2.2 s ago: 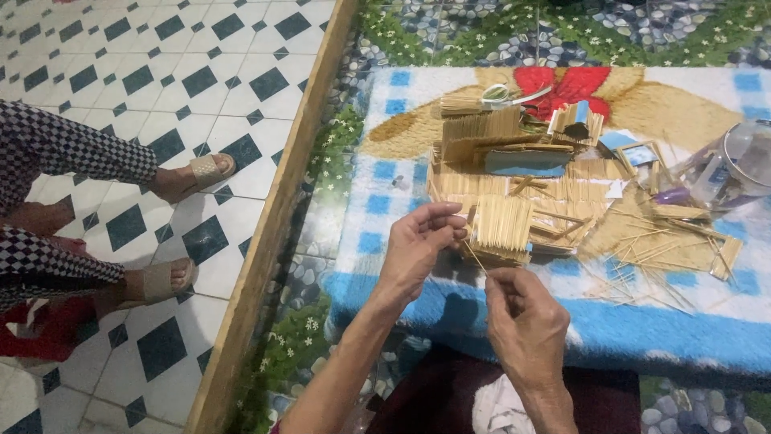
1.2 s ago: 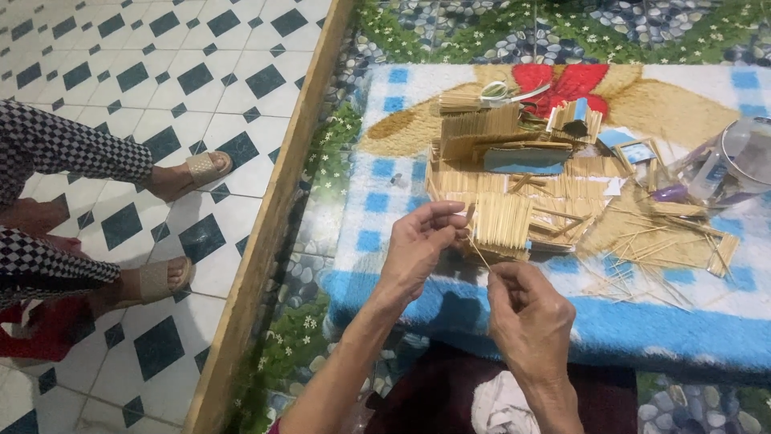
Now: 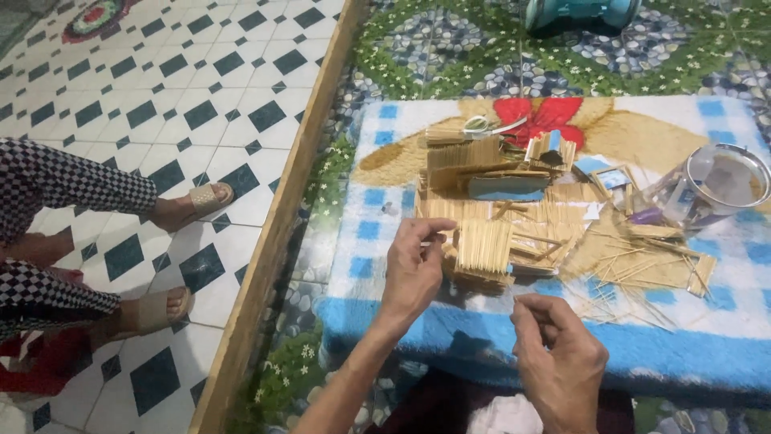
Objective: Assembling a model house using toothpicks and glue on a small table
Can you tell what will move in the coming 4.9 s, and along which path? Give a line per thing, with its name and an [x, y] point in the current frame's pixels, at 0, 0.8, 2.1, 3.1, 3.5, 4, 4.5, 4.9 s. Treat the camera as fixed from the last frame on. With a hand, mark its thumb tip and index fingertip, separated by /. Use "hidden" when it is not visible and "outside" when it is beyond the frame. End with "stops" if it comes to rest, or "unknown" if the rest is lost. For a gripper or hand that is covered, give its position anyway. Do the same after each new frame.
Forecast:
thin wooden toothpick: [513, 298] [519, 300] [551, 263] [515, 228] [509, 226] [509, 227] [514, 227] [572, 256]
left hand: [438, 239]/[456, 225] [438, 248]/[460, 236] [392, 255]/[401, 238] [380, 255]/[390, 233] [379, 255]/[389, 233] [380, 256]/[388, 233] [380, 256]/[388, 234] [389, 253]/[390, 235]
right hand: [518, 307]/[516, 302] [525, 310]/[522, 306] [565, 272]/[563, 262] [538, 235]/[527, 236] [526, 234]/[519, 236] [529, 231]/[519, 234] [535, 233]/[525, 233] [579, 270]/[578, 260]

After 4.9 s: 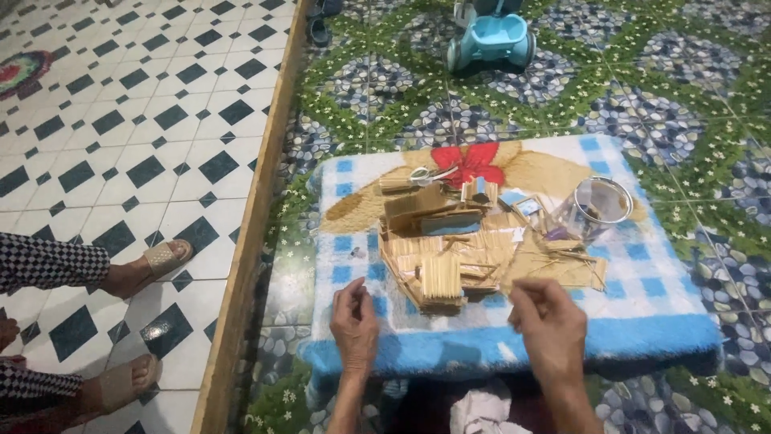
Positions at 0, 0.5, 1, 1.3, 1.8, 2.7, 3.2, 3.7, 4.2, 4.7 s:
thin wooden toothpick: [506, 285] [479, 350] [481, 326] [482, 312] [483, 292] [462, 281] stops
left hand: [368, 299]/[367, 283] [471, 339]/[476, 343] [488, 348]/[492, 344] [469, 345]/[475, 342] [401, 317]/[392, 297] stops
right hand: [512, 295]/[511, 287] [479, 365]/[485, 354] [491, 362]/[489, 356] [472, 360]/[468, 361] [494, 303]/[494, 294] [474, 290]/[477, 275] [469, 290]/[462, 279] [471, 291]/[458, 280] [470, 291]/[458, 285] [474, 292]/[463, 285]

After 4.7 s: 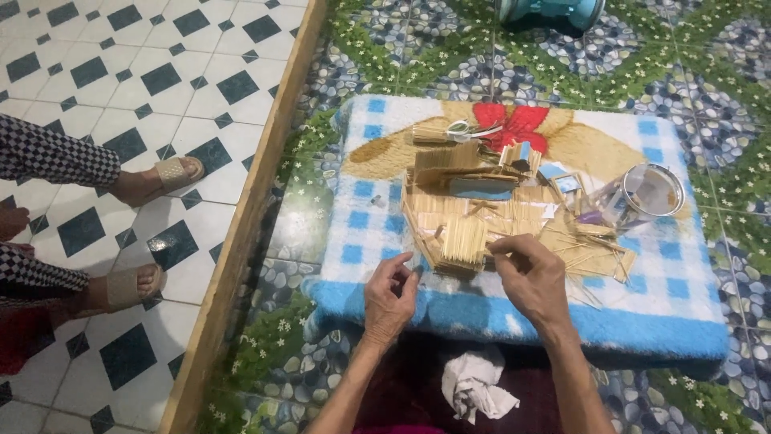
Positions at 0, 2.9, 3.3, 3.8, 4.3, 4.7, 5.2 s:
thin wooden toothpick: [484, 246] hidden [504, 275] [470, 306] [434, 337] [406, 362] outside
thin wooden toothpick: hidden hidden [477, 283] [413, 311] [409, 312] [400, 315] [364, 293]
left hand: [415, 275]/[413, 254] [605, 218]/[608, 221] [477, 290]/[473, 290] [411, 321]/[406, 323] [410, 327]/[408, 325] [404, 328]/[400, 329] [366, 306]/[366, 301]
right hand: [501, 258]/[491, 249] [645, 280]/[638, 283] [527, 291]/[526, 284] [407, 295]/[397, 283] [428, 302]/[422, 293] [402, 308]/[407, 321] [319, 399]/[334, 426]

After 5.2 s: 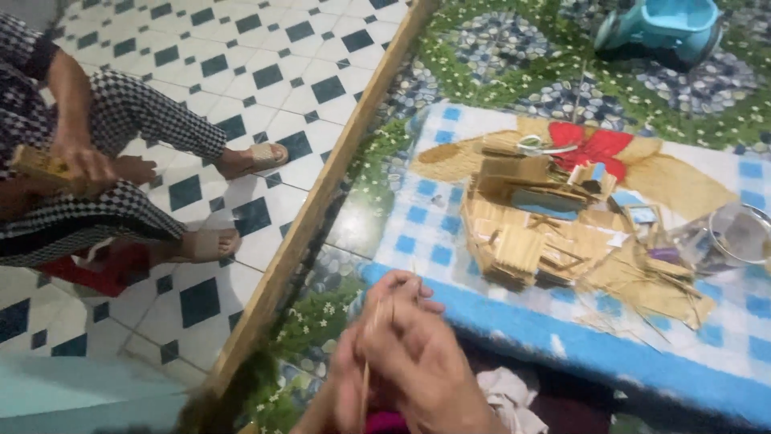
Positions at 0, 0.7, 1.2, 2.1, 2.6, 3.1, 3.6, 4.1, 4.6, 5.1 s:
thin wooden toothpick: [365, 388] [693, 313] [694, 311] [694, 307] [695, 307] [696, 308] stops
thin wooden toothpick: [414, 272] [419, 251] [430, 252] [476, 234] [482, 233] [490, 231] [492, 231] [492, 228] [493, 224] [495, 231]
left hand: [415, 283]/[414, 281] [428, 254]/[425, 251] [428, 253]/[429, 255] [471, 234]/[467, 234] [494, 234]/[486, 224] [494, 241]/[488, 227] [494, 239]/[488, 228] [486, 216]/[489, 204] [496, 230]/[491, 218] [498, 240]/[494, 225]
right hand: [369, 326]/[377, 354] [674, 325]/[680, 329] [676, 320]/[678, 328] [673, 316]/[676, 323] stops

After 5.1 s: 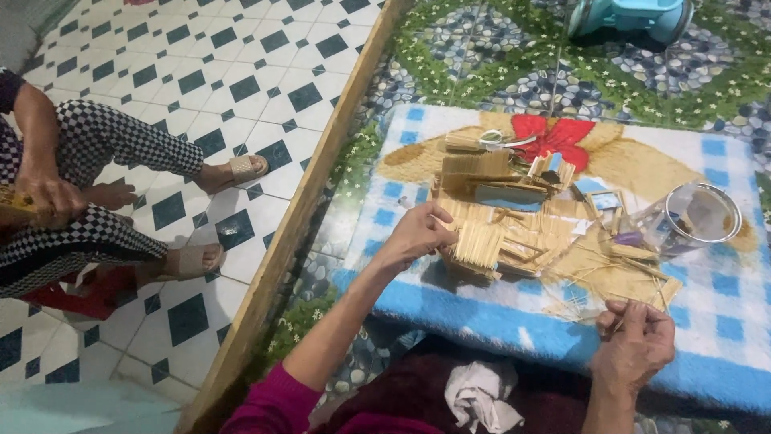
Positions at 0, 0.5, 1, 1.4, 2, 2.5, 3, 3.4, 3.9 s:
thin wooden toothpick: [452, 230] [455, 230] [456, 230] [457, 231] [403, 224] [412, 232] [421, 240] [452, 232] [454, 229]
left hand: [454, 239]/[451, 224] [456, 240]/[451, 225] [456, 238]/[453, 225] [459, 238]/[453, 226] [403, 228]/[403, 227] [400, 248]/[398, 244] [421, 238]/[418, 239] [453, 235]/[450, 227] [454, 236]/[449, 221]

